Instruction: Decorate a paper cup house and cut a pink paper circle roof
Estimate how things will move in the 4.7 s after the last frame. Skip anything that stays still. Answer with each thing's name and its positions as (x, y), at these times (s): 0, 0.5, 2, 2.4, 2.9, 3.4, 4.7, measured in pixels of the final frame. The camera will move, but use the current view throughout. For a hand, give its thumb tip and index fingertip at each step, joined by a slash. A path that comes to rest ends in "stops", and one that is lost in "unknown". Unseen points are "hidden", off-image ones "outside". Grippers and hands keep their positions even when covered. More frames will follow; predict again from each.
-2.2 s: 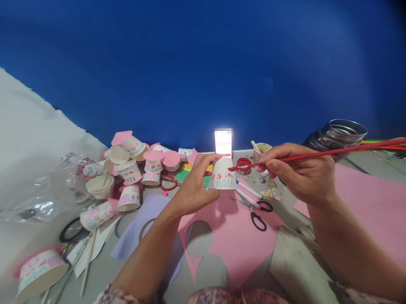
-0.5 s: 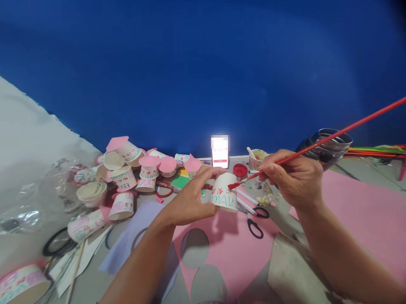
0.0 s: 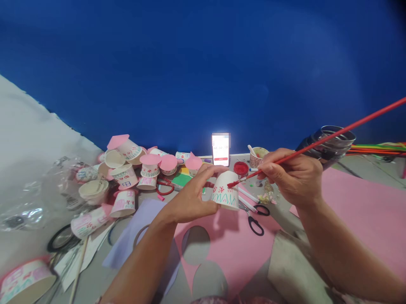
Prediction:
long red paintbrush: (314, 145) (314, 145) (321, 147) (329, 147) (332, 146) (332, 146) (338, 145)
right hand: (259, 161)/(261, 173) (258, 162)/(260, 173) (268, 160)/(269, 172) (276, 159)/(275, 170) (271, 161)/(272, 174) (273, 162)/(274, 174) (278, 159)/(279, 171)

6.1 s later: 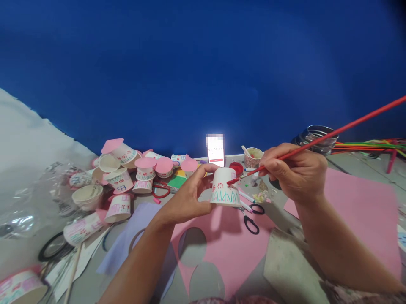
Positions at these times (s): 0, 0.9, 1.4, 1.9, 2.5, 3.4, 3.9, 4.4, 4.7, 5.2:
right hand: (261, 158)/(262, 171) (264, 158)/(266, 168) (269, 157)/(270, 166) (267, 158)/(268, 166) (271, 156)/(271, 166) (266, 160)/(268, 169) (267, 160)/(267, 170) (267, 161)/(267, 171) (266, 162)/(267, 172) (263, 163)/(266, 173)

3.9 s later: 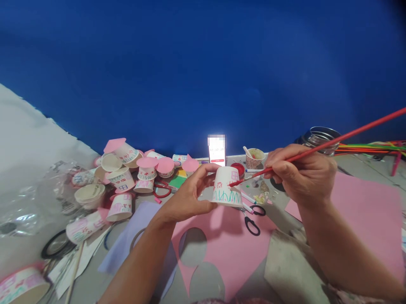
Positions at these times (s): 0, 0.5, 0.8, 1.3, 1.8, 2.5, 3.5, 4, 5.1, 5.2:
white paper cup with grass and flower drawings: (227, 187) (227, 186) (227, 186) (227, 186) (228, 186) (227, 185) (223, 177) (216, 176) (218, 178) (218, 178)
long red paintbrush: (317, 149) (316, 151) (317, 151) (316, 151) (321, 148) (319, 151) (259, 179) (294, 154) (290, 161) (291, 160)
left hand: (222, 206)/(225, 172) (222, 206)/(224, 172) (221, 206)/(224, 172) (220, 206)/(223, 171) (222, 206)/(225, 172) (221, 206)/(223, 170) (222, 199)/(215, 157) (213, 192)/(215, 160) (214, 197)/(218, 162) (214, 197)/(218, 162)
right hand: (269, 161)/(269, 171) (268, 162)/(269, 172) (267, 163)/(268, 173) (265, 164)/(267, 174) (272, 159)/(272, 169) (271, 160)/(271, 169) (236, 198)/(233, 152) (271, 156)/(258, 157) (259, 169)/(247, 175) (261, 168)/(249, 175)

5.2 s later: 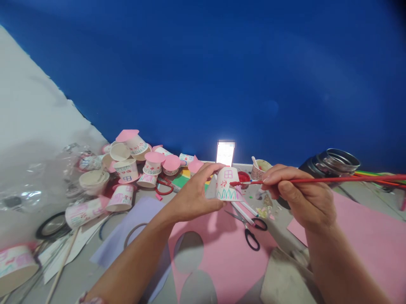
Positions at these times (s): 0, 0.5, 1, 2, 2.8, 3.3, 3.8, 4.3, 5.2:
long red paintbrush: (316, 180) (319, 180) (322, 179) (324, 179) (325, 183) (332, 173) (333, 167) (329, 166) (328, 169)
left hand: (222, 203)/(230, 168) (223, 203)/(231, 169) (225, 204)/(230, 169) (226, 206)/(232, 170) (227, 207)/(232, 170) (224, 206)/(231, 170) (226, 206)/(232, 169) (228, 207)/(232, 169) (231, 209)/(235, 173)
right hand: (279, 182)/(265, 187) (284, 182)/(269, 188) (282, 182)/(268, 187) (282, 182)/(269, 186) (283, 184)/(268, 190) (292, 173)/(279, 177) (283, 169)/(276, 177) (276, 173)/(270, 180) (276, 175)/(269, 181)

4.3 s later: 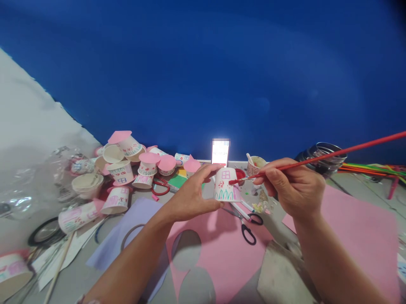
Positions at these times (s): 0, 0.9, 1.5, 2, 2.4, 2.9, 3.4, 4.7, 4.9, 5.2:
right hand: (266, 168)/(261, 176) (266, 170)/(260, 177) (261, 172)/(256, 179) (265, 171)/(261, 181) (266, 169)/(260, 178) (268, 172)/(262, 178) (263, 173)/(258, 182) (266, 174)/(258, 182) (264, 175)/(257, 183) (271, 172)/(263, 180)

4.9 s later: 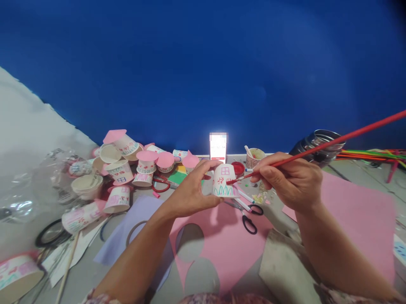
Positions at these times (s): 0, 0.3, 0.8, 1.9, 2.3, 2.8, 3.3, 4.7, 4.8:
white paper cup with grass and flower drawings: (225, 181) (225, 181) (226, 182) (238, 191) (240, 192) (227, 175) (227, 171) stops
long red paintbrush: (311, 151) (315, 151) (322, 148) (263, 149) (259, 146) (284, 136) (301, 139) (310, 138) (312, 139)
right hand: (261, 166)/(255, 174) (268, 162)/(261, 171) (280, 154)/(269, 160) (247, 158)/(244, 163) (245, 158)/(247, 162) (258, 140)/(254, 152) (269, 143)/(261, 152) (267, 149)/(261, 156) (269, 148)/(262, 155)

